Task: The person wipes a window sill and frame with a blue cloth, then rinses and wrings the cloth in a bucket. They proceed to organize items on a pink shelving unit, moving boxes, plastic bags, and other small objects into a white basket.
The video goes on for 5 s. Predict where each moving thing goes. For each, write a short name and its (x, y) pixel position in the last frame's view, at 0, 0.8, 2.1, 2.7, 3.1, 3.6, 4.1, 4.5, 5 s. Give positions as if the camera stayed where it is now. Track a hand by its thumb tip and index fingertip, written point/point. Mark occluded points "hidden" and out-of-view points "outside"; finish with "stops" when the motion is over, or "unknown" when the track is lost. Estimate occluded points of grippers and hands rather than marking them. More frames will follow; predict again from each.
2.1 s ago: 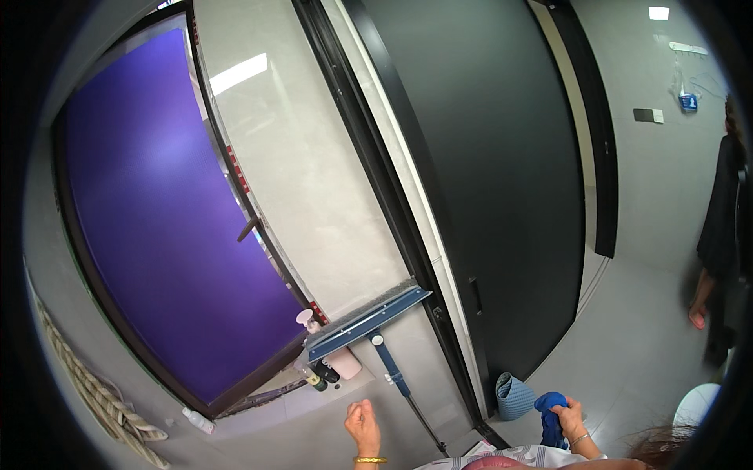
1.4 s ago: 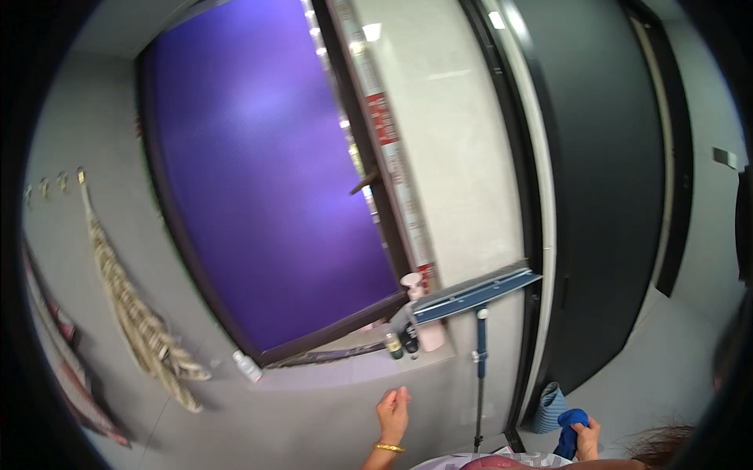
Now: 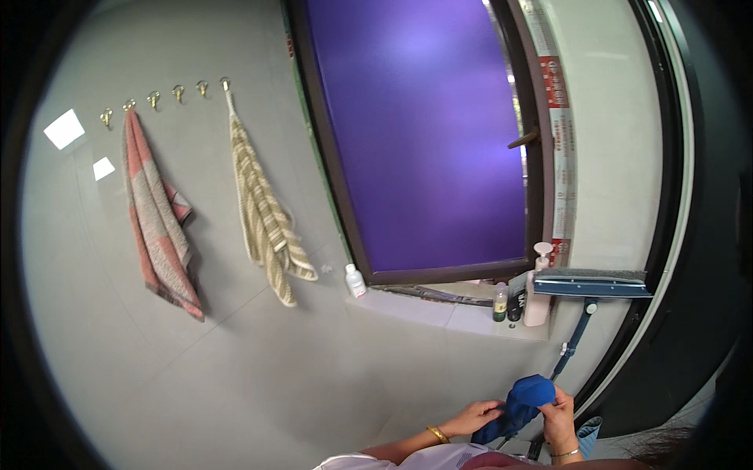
blue cloth: (521, 404) (477, 407) hidden hidden hidden hidden hidden hidden hidden
left hand: (501, 412)/(506, 406) (457, 386)/(466, 383) (519, 402)/(515, 411) (569, 432)/(566, 432) (560, 442)/(552, 440) (677, 403)/(671, 406) unknown
right hand: (535, 400)/(534, 389) (511, 402)/(508, 398) unknown

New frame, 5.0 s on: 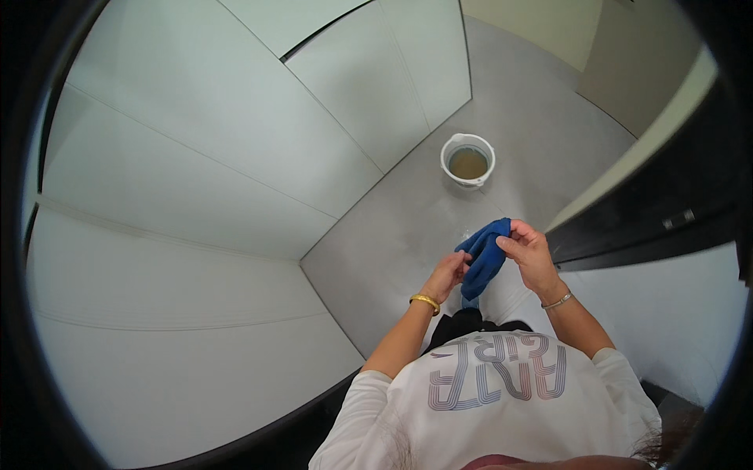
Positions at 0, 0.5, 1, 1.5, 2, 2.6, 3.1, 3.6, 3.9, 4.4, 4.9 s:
blue cloth: (484, 254) (479, 159) (467, 155) (462, 173) (453, 163) (456, 162) (459, 172) (457, 155) (456, 141) (462, 146) (460, 156)
left hand: (462, 254)/(473, 259) (448, 178)/(450, 179) (458, 157)/(458, 159) (464, 164)/(455, 171) (457, 160)/(463, 163) (459, 156)/(462, 165) (457, 165)/(456, 170) (458, 150)/(464, 163) (462, 144)/(468, 157) (461, 147)/(465, 153) (468, 148)/(469, 155)
right hand: (503, 239)/(499, 233) (501, 131)/(500, 129) (485, 156)/(489, 152) (467, 180)/(471, 179) (455, 151)/(459, 159) (452, 158)/(455, 166) (470, 162)/(472, 168) (459, 145)/(458, 153) (466, 132)/(463, 136) (468, 144)/(470, 145) (473, 146)/(469, 153)

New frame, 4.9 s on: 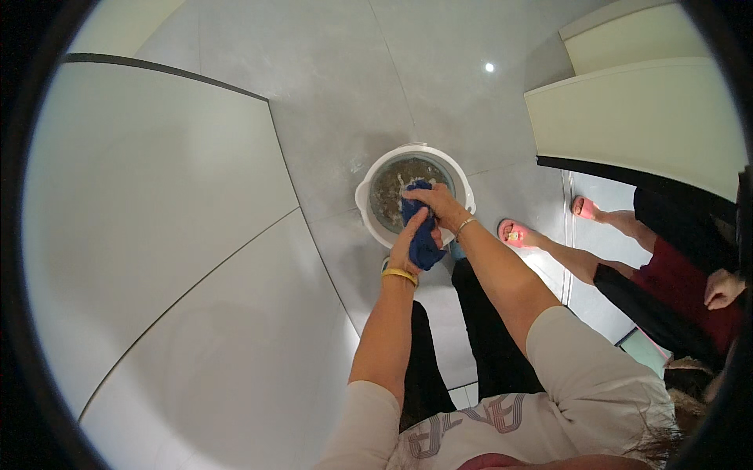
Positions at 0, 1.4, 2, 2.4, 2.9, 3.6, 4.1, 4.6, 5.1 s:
blue cloth: (421, 227) (423, 221) (424, 245) (431, 254) (438, 277) (368, 230) (399, 195) (387, 218) (575, 271)
left hand: (422, 210)/(433, 215) (438, 225)/(423, 226) (397, 230)/(448, 246) (452, 237)/(446, 244) (431, 232)/(422, 219) (396, 218)/(405, 213) (418, 223)/(407, 214) (415, 264)/(368, 228) (506, 388)/(508, 308)
right hand: (410, 188)/(408, 193) (411, 191)/(408, 188) (429, 202)/(388, 184) (396, 202)/(395, 204) (402, 222)/(406, 192) (419, 251)/(416, 235) (413, 284)/(420, 277) (440, 309)/(414, 225) (609, 255)/(611, 196)

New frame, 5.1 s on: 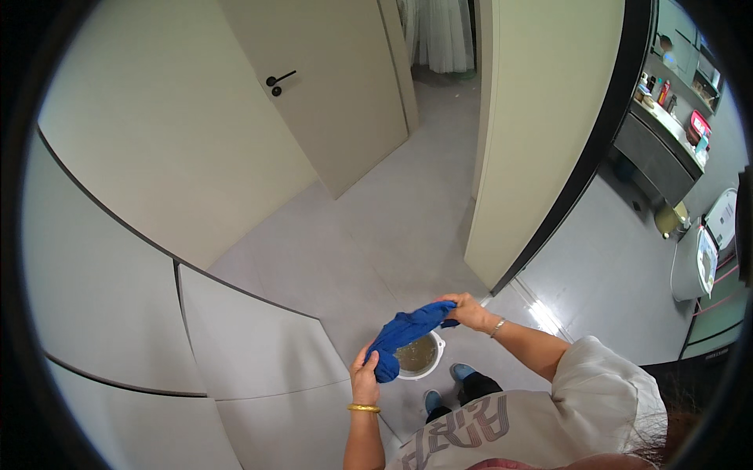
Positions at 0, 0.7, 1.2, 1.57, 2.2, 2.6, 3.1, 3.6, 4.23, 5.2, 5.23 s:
blue cloth: (406, 329) (412, 342) (415, 344) (410, 351) (422, 372) (444, 360) (484, 339) (577, 283) (573, 307) (649, 336) (651, 333)
left hand: (380, 352)/(380, 339) (393, 352)/(388, 337) (382, 350)/(382, 337) (411, 365)/(400, 335) (403, 357)/(403, 347) (391, 350)/(390, 347) (415, 301)/(409, 304) (511, 290)/(503, 287) (515, 271)/(508, 273) (615, 249)/(611, 251) (620, 246)/(617, 248)
right hand: (440, 320)/(431, 302) (421, 330)/(416, 318) (427, 322)/(423, 308) (397, 354)/(391, 328) (451, 371)/(451, 338) (500, 350)/(502, 327) (533, 352)/(530, 323) (599, 311)/(600, 304) (600, 304)/(600, 284) (659, 333)/(659, 331) (662, 330)/(662, 327)

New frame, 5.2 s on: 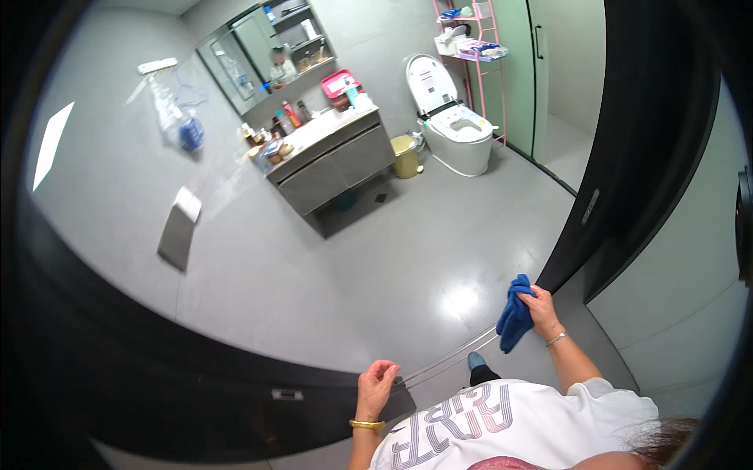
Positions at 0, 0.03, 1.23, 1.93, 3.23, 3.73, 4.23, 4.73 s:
blue cloth: (515, 313) (513, 306) (492, 191) (501, 128) (470, 54) (467, 29) (476, 28) (479, 35)
left hand: (396, 368)/(397, 370) (395, 358)/(396, 360) (378, 192)/(378, 194) (408, 147)/(407, 150) (431, 99)/(432, 101) (422, 82)/(423, 83) (442, 22)/(443, 22) (469, 19)/(463, 12)
right hand: (519, 295)/(515, 293) (517, 287)/(513, 285) (517, 177)/(516, 176) (517, 117)/(516, 119) (471, 53)/(473, 50) (468, 29)/(469, 25) (477, 28)/(477, 26) (479, 36)/(478, 34)

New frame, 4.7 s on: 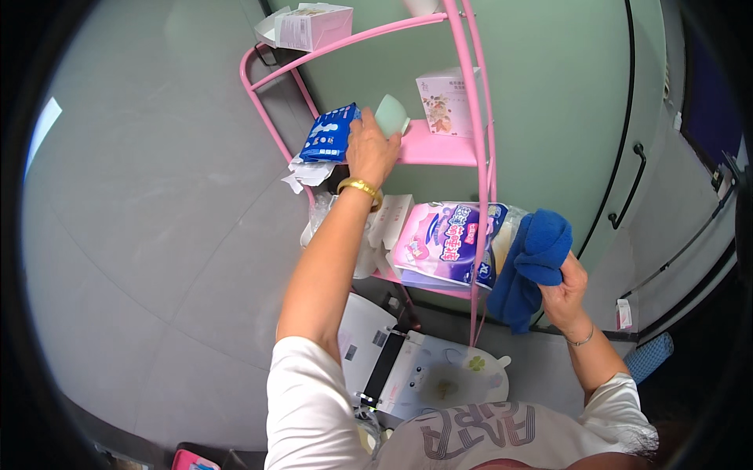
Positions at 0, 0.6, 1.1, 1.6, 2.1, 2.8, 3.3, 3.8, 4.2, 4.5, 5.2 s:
blue cloth: (532, 261) (450, 188) (412, 160) (412, 165) (380, 175) (404, 189) (419, 245) (476, 257) (546, 200) (532, 151) (458, 142)
mint green bowl: (392, 116) (329, 115) (279, 270) (296, 237) (272, 180) (351, 112) (381, 118) (369, 116) stops
pink floral box: (448, 102) (448, 102) (448, 102) (448, 102) (448, 102) (448, 102) (448, 102) (448, 102) (448, 110) (368, 122) (418, 207)
left hand: (395, 136)/(367, 111) (330, 142)/(326, 139) (277, 300)/(272, 294) (297, 269)/(293, 262) (280, 211)/(273, 205) (360, 127)/(351, 111) (377, 135)/(381, 113) (462, 93)/(431, 59) (451, 98)/(423, 71) (370, 114)/(341, 76) (422, 200)/(411, 156)
right hand: (533, 267)/(530, 257) (461, 172)/(445, 141) (373, 131)/(391, 120) (387, 170)/(383, 139) (389, 167)/(377, 158) (383, 164)/(371, 149) (442, 238)/(409, 217) (493, 254)/(476, 228) (544, 163)/(552, 138) (513, 109)/(512, 91) (462, 139)/(440, 136)

